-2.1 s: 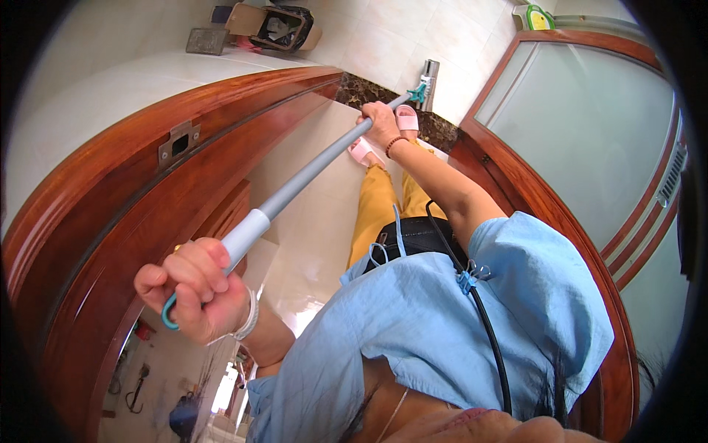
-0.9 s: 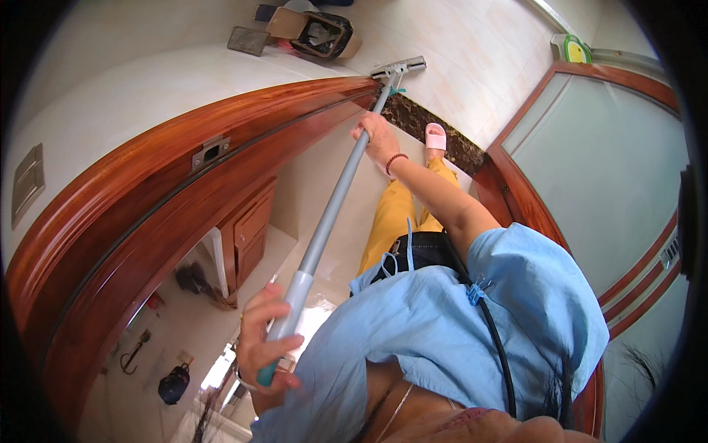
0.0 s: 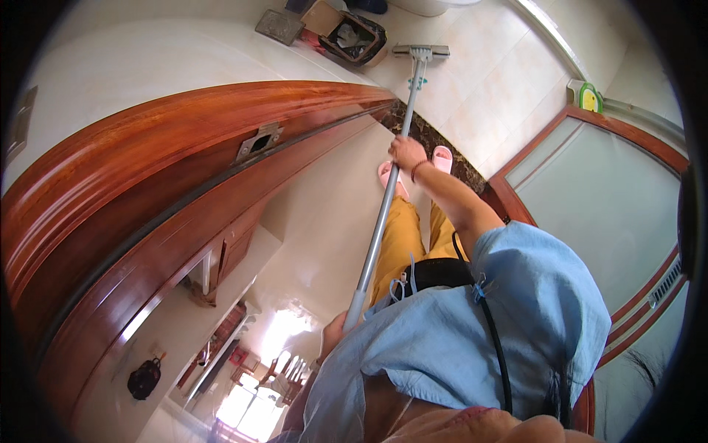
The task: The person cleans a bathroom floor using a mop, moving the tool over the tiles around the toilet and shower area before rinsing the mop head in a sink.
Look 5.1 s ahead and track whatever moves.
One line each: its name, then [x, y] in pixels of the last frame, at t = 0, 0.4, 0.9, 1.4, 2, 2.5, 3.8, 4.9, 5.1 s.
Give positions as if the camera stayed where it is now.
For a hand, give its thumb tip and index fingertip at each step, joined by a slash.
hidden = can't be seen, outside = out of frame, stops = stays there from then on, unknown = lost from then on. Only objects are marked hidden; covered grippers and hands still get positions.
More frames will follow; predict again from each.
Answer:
gray sponge mop with teal lever: [393, 179] [411, 201] [408, 160] [398, 163] [407, 155] [397, 131] [396, 169] [288, 304] [272, 345]
left hand: [359, 324]/[353, 313] [341, 358]/[336, 348] [369, 306]/[364, 295] [364, 332]/[361, 325] [360, 331]/[357, 322] [375, 277]/[368, 265] [364, 335]/[365, 323] [225, 373]/[217, 364] [230, 393]/[228, 395]
right hand: [395, 158]/[396, 155] [395, 233]/[394, 230] [408, 143]/[409, 143] [391, 182]/[391, 182] [396, 176]/[398, 175] [399, 115]/[398, 113] [396, 169]/[394, 165] [367, 236]/[371, 222] [326, 287]/[330, 272]

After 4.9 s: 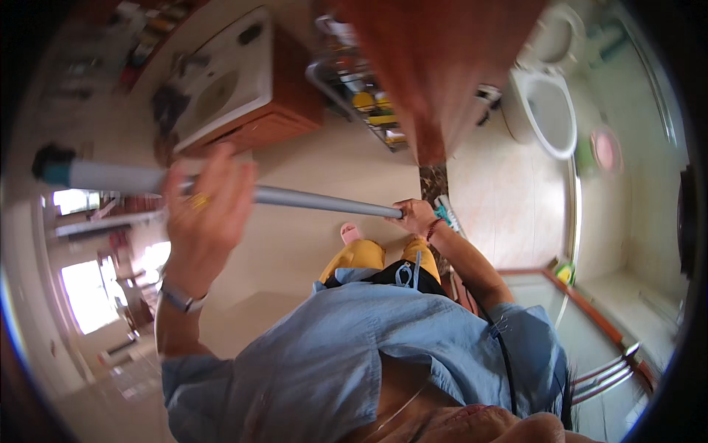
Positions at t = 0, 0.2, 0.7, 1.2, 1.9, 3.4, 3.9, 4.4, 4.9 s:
gray sponge mop with teal lever: [315, 202] [248, 228] [178, 251] [195, 204] [165, 168] [193, 138] [196, 136] stops
left hand: [235, 189]/[245, 170] [176, 227]/[175, 227] [107, 275]/[102, 279] [151, 250]/[156, 245] [172, 171]/[177, 166] [173, 155]/[183, 147] [171, 150]/[179, 141] [170, 147]/[178, 138] [166, 144]/[171, 139]
right hand: [387, 219]/[395, 213] [325, 228]/[336, 220] [263, 215]/[267, 212] [203, 190]/[206, 186] [158, 178]/[155, 173] [214, 76]/[221, 79] [221, 81]/[232, 82] [233, 85]/[237, 83] [238, 77]/[242, 79]

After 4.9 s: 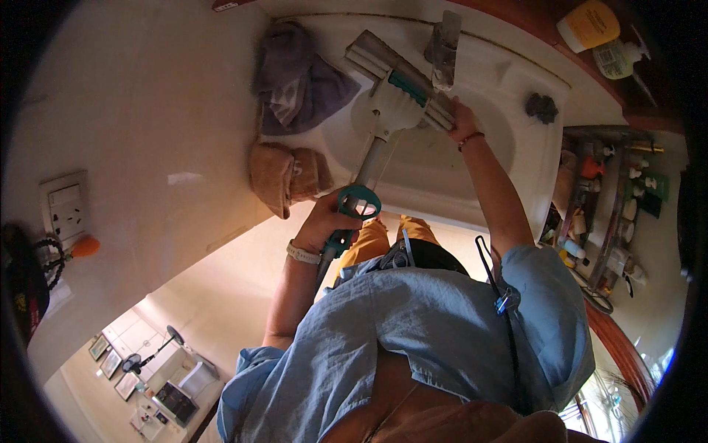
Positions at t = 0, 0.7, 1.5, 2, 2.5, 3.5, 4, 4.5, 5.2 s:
gray sponge mop with teal lever: [367, 177] [379, 193] [394, 210] [396, 209] [375, 187] [356, 179] [363, 199] [377, 198] [394, 194]
left hand: [358, 224]/[356, 204] [368, 238]/[374, 215] [376, 250]/[390, 225] [378, 253]/[389, 227] [362, 235]/[368, 212] [351, 232]/[349, 214] [349, 264]/[328, 217] [352, 257]/[366, 230] [366, 253]/[376, 235]
right hand: [438, 98]/[432, 97] [423, 87]/[423, 97] [423, 81]/[421, 79] [415, 78]/[420, 78] [438, 97]/[428, 100] [435, 95]/[426, 102] [450, 96]/[441, 100] [396, 117]/[400, 88] [417, 85]/[413, 79]

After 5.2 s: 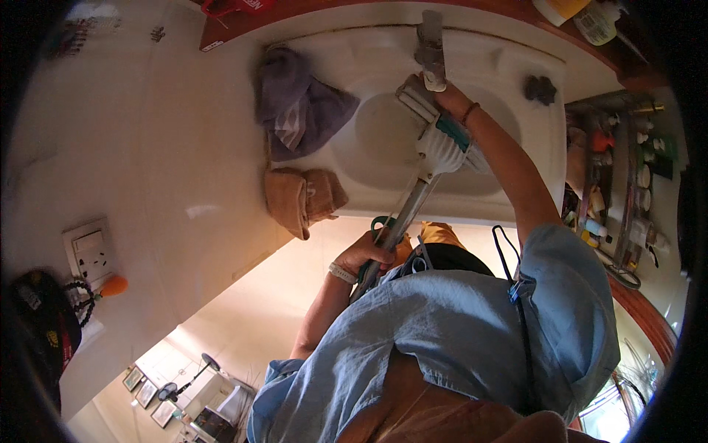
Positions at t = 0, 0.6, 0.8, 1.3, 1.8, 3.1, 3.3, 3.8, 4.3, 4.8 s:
gray sponge mop with teal lever: [414, 199] [375, 179] [360, 189] [329, 210] [324, 216] [349, 219] [349, 213] [346, 220] [337, 228] [364, 251]
metal sink drain stopper: hidden hidden hidden [430, 121] [440, 113] [545, 149] [541, 148] [541, 147] [539, 154] [539, 154]
left hand: [391, 261]/[399, 242] [369, 239]/[378, 208] [359, 250]/[357, 233] [338, 280]/[331, 264] [336, 281]/[329, 263] [341, 276]/[340, 253] [340, 277]/[337, 259] [338, 279]/[333, 258] [328, 274]/[302, 233] [355, 289]/[310, 258]
right hand: [422, 86]/[418, 80] [438, 60]/[421, 35] [443, 87]/[430, 60] [424, 123]/[421, 115] [443, 120]/[442, 110] [532, 158]/[546, 148] [531, 159]/[549, 148] [537, 154]/[560, 139] [330, 244]/[341, 228] [328, 266]/[337, 256]

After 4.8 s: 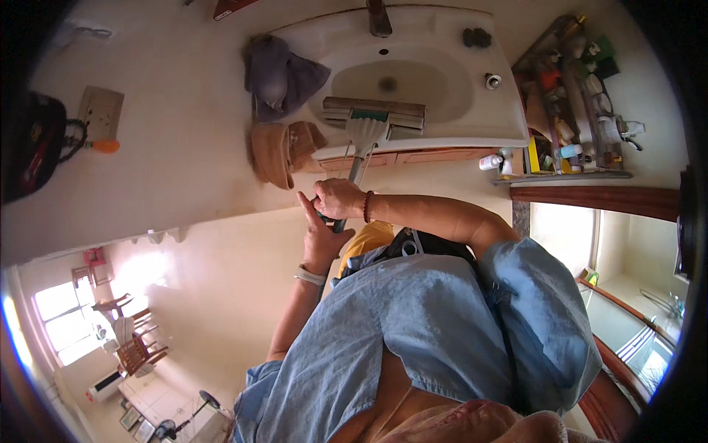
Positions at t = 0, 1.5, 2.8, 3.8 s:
gray sponge mop with teal lever: [350, 186] [326, 247] [314, 246] [307, 257]
left hand: [346, 231]/[297, 197] [332, 300]/[329, 304] [324, 312]/[319, 310] [314, 309]/[312, 305]
right hand: [315, 205]/[325, 198] [392, 222]/[389, 215] [369, 179]/[362, 182] [335, 260]/[345, 239]

